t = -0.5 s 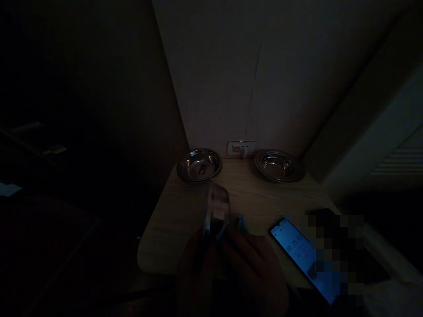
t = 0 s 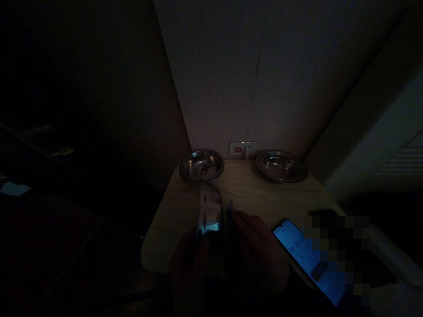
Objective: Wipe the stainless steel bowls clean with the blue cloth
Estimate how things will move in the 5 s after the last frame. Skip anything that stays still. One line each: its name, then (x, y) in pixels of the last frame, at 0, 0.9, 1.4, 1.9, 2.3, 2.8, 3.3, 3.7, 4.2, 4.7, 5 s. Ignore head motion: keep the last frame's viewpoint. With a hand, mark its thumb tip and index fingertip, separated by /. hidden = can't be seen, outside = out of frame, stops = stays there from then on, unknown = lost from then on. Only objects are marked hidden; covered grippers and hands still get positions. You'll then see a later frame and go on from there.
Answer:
stainless steel bowl: (211, 216) (213, 216) (212, 217) (211, 215) (208, 217) (207, 216) (200, 221) (197, 221) (190, 223) (197, 221) (203, 218)
blue cloth: (232, 231) (233, 215) (228, 211) (223, 205) (226, 210) (226, 211) (225, 233) (218, 226) (217, 227) (213, 215) (211, 213)
left hand: (204, 235)/(202, 231) (206, 240)/(204, 231) (207, 243)/(209, 236) (203, 242)/(205, 237) (200, 241)/(200, 234) (204, 247)/(204, 240) (193, 261)/(188, 249) (185, 244)/(186, 235) (187, 237)/(187, 231) (196, 240)/(196, 232) (205, 239)/(204, 233)
right hand: (241, 232)/(229, 214) (230, 252)/(218, 236) (224, 233)/(211, 216) (222, 241)/(209, 223) (213, 235)/(202, 221) (205, 240)/(194, 229) (234, 220)/(225, 205) (214, 258)/(203, 237) (209, 267)/(196, 251) (213, 241)/(199, 223) (216, 232)/(204, 216)

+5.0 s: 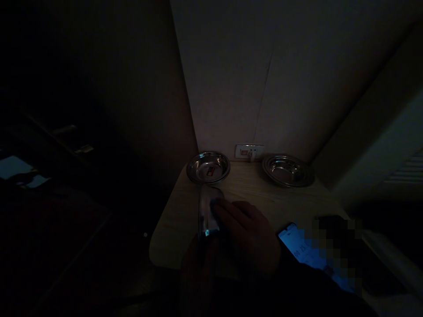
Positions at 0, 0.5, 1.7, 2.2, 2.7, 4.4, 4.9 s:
blue cloth: (219, 213) (231, 222) (212, 218) (227, 226) (214, 217) (223, 227) (213, 228)
right hand: (224, 231)/(212, 216) (220, 235)/(208, 222) (219, 233)/(208, 220) (199, 246)/(191, 238) (216, 226)/(206, 213) (212, 244)/(201, 231) (217, 252)/(204, 232)

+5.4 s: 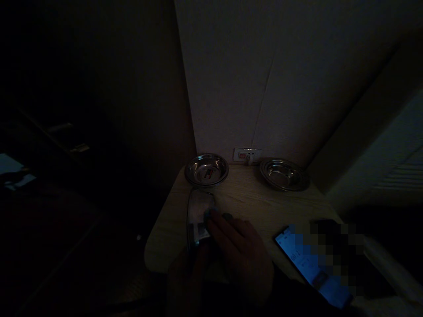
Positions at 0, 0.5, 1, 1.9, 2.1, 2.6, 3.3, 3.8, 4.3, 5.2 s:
stainless steel bowl: (202, 225) (205, 220) (207, 222) (211, 218) (210, 221) (210, 220) (212, 218) (209, 221) (215, 219) (208, 226)
blue cloth: (217, 220) (225, 222) (214, 210) (216, 223) (214, 219) (211, 222) (212, 222) (258, 219) (231, 208) (217, 213)
left hand: (204, 238)/(207, 238) (211, 244)/(212, 246) (209, 242)/(209, 244) (215, 241)/(218, 244) (213, 241)/(216, 245) (214, 243)/(217, 242) (215, 241)/(219, 241) (212, 240)/(214, 241) (213, 250)/(207, 234) (209, 266)/(205, 258)
right hand: (219, 234)/(207, 219) (225, 239)/(211, 227) (223, 230)/(211, 216) (219, 236)/(206, 226) (220, 231)/(207, 221) (211, 232)/(200, 223) (221, 236)/(206, 225) (260, 180)/(260, 178) (234, 242)/(226, 234) (219, 238)/(206, 222)

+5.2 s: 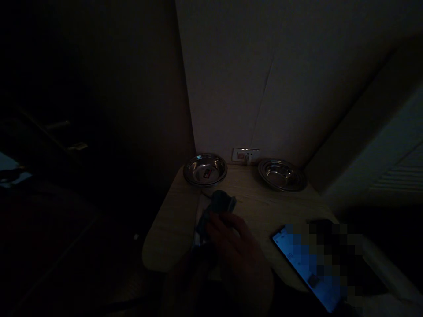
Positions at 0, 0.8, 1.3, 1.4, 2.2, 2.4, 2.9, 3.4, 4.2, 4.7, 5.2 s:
stainless steel bowl: (207, 225) (210, 225) (201, 227) (201, 227) (206, 224) (212, 223) (215, 223) (205, 224) (207, 219) (211, 219) (215, 221)
blue cloth: (216, 212) (219, 213) (227, 233) (226, 236) (232, 232) (232, 232) (229, 232) (219, 221) (216, 212) (224, 226) (216, 207)
left hand: (207, 265)/(203, 258) (203, 255)/(199, 245) (197, 271)/(192, 260) (194, 266)/(190, 256) (198, 248)/(198, 242) (206, 240)/(210, 237) (211, 243)/(211, 242) (202, 241)/(206, 235) (205, 233)/(208, 231) (209, 238)/(212, 236) (213, 242)/(218, 241)
right hand: (218, 237)/(205, 221) (220, 196)/(210, 190) (237, 221)/(230, 212) (237, 226)/(231, 217) (237, 256)/(234, 236) (233, 258)/(233, 232) (233, 268)/(228, 240) (225, 240)/(212, 219) (222, 235)/(211, 215) (226, 245)/(213, 221) (227, 231)/(214, 214)

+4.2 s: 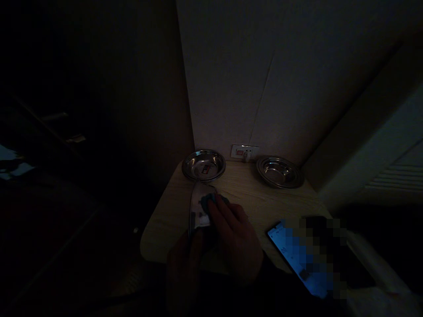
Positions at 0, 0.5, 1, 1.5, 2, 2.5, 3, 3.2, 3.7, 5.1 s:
stainless steel bowl: (204, 214) (208, 214) (212, 216) (214, 213) (209, 213) (213, 215) (211, 216) (206, 218) (200, 221) (201, 219)
blue cloth: (213, 207) (220, 221) (213, 203) (222, 222) (214, 215) (214, 206) (225, 216) (228, 225) (215, 233) (204, 202)
left hand: (201, 227)/(205, 226) (205, 232)/(209, 230) (209, 235)/(214, 235) (209, 240)/(212, 233) (206, 236)/(211, 233) (210, 237)/(213, 232) (206, 242)/(206, 240) (197, 242)/(195, 236) (188, 250)/(188, 236) (200, 241)/(197, 228)
right hand: (218, 229)/(207, 210) (221, 239)/(210, 216) (223, 225)/(210, 209) (218, 236)/(208, 222) (211, 230)/(200, 218) (215, 223)/(206, 209) (227, 202)/(208, 188) (233, 217)/(220, 197) (216, 270)/(201, 250) (206, 206)/(194, 195)

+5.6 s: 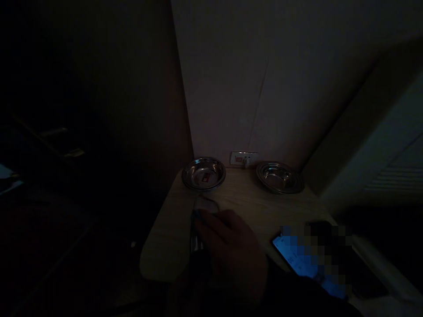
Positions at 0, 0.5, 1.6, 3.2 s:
stainless steel bowl: (204, 229) (194, 233) (210, 238) hidden
blue cloth: (202, 218) (237, 232) (240, 251) (242, 232)
left hand: (197, 262)/(195, 248) (189, 245)/(186, 230) (184, 262)/(189, 242) unknown
right hand: (202, 236)/(190, 220) (235, 198)/(220, 192) (231, 286)/(214, 259) (218, 257)/(204, 233)

